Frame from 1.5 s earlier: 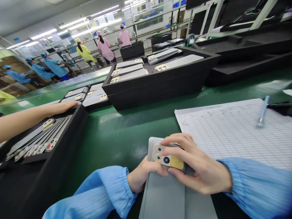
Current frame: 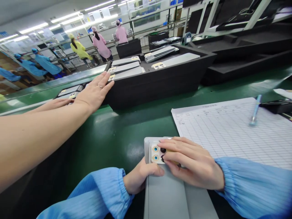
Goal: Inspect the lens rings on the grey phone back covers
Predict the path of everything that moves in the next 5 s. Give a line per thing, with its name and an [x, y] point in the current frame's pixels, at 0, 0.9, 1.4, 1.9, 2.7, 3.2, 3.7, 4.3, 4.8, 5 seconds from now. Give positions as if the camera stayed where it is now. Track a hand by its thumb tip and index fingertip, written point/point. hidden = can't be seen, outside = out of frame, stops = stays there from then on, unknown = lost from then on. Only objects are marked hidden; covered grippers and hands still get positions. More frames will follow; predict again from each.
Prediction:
stack of grey phone back covers: [164, 184] [164, 184] [163, 182] [164, 182] [166, 177] [157, 183] [159, 182] [159, 184] [160, 183] [163, 182]
grey phone back cover: [168, 187] [167, 186] [166, 183] [167, 185] [172, 179] [175, 156] [197, 156] [193, 180] [198, 182] [198, 182]
grey phone back cover: hidden hidden hidden hidden hidden [160, 191] [162, 186] [161, 187] [162, 187] [167, 184]
left hand: [163, 172]/[174, 159] [162, 169]/[169, 157] [163, 170]/[171, 158] [163, 172]/[172, 159] [166, 160]/[166, 140] [157, 157]/[166, 152] [160, 163]/[172, 159] [160, 168]/[176, 164] [163, 167]/[177, 163] [166, 162]/[178, 160]
right hand: [170, 157]/[167, 160] [171, 168]/[167, 171] [181, 178]/[171, 181] [174, 151]/[166, 147] [166, 153]/[164, 135] [180, 130]/[183, 120] [185, 124]/[180, 120] [172, 139]/[170, 117] [171, 138]/[160, 136] [174, 134]/[161, 141]

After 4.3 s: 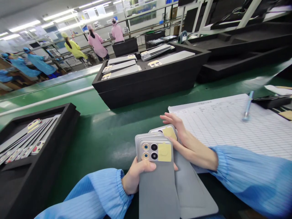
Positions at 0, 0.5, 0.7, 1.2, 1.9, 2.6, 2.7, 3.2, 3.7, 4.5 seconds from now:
stack of grey phone back covers: [156, 181] [157, 180] [160, 179] [164, 181] [163, 180] [163, 180] [163, 180] [163, 181] [162, 179] [159, 175]
grey phone back cover: [158, 184] [159, 184] [164, 181] [167, 184] [166, 184] [165, 183] [165, 183] [165, 184] [165, 181] [163, 176]
left hand: [156, 166]/[172, 161] [159, 164]/[173, 160] [162, 159]/[174, 157] [171, 166]/[175, 147] [169, 168]/[173, 148] [170, 168]/[175, 150] [170, 168]/[175, 150] [169, 168]/[176, 151] [168, 163]/[169, 145] [162, 156]/[163, 140]
right hand: [168, 137]/[166, 115] [167, 135]/[156, 134] [170, 132]/[157, 139] [158, 148]/[159, 143] [160, 148]/[160, 144] [164, 150]/[160, 143] [165, 150]/[160, 143] [165, 151]/[160, 143] [162, 149]/[158, 137] [166, 146]/[169, 138]

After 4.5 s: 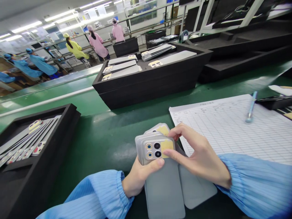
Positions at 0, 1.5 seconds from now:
grey phone back cover: [163, 179] [235, 105]
left hand: [163, 159]/[164, 142] [157, 151]/[164, 150]
right hand: [167, 148]/[170, 140] [241, 115]/[237, 107]

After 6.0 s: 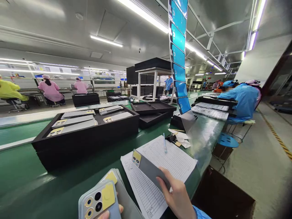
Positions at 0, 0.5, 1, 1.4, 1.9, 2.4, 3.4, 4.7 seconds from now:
grey phone back cover: [152, 172] [139, 194] outside outside outside outside outside outside

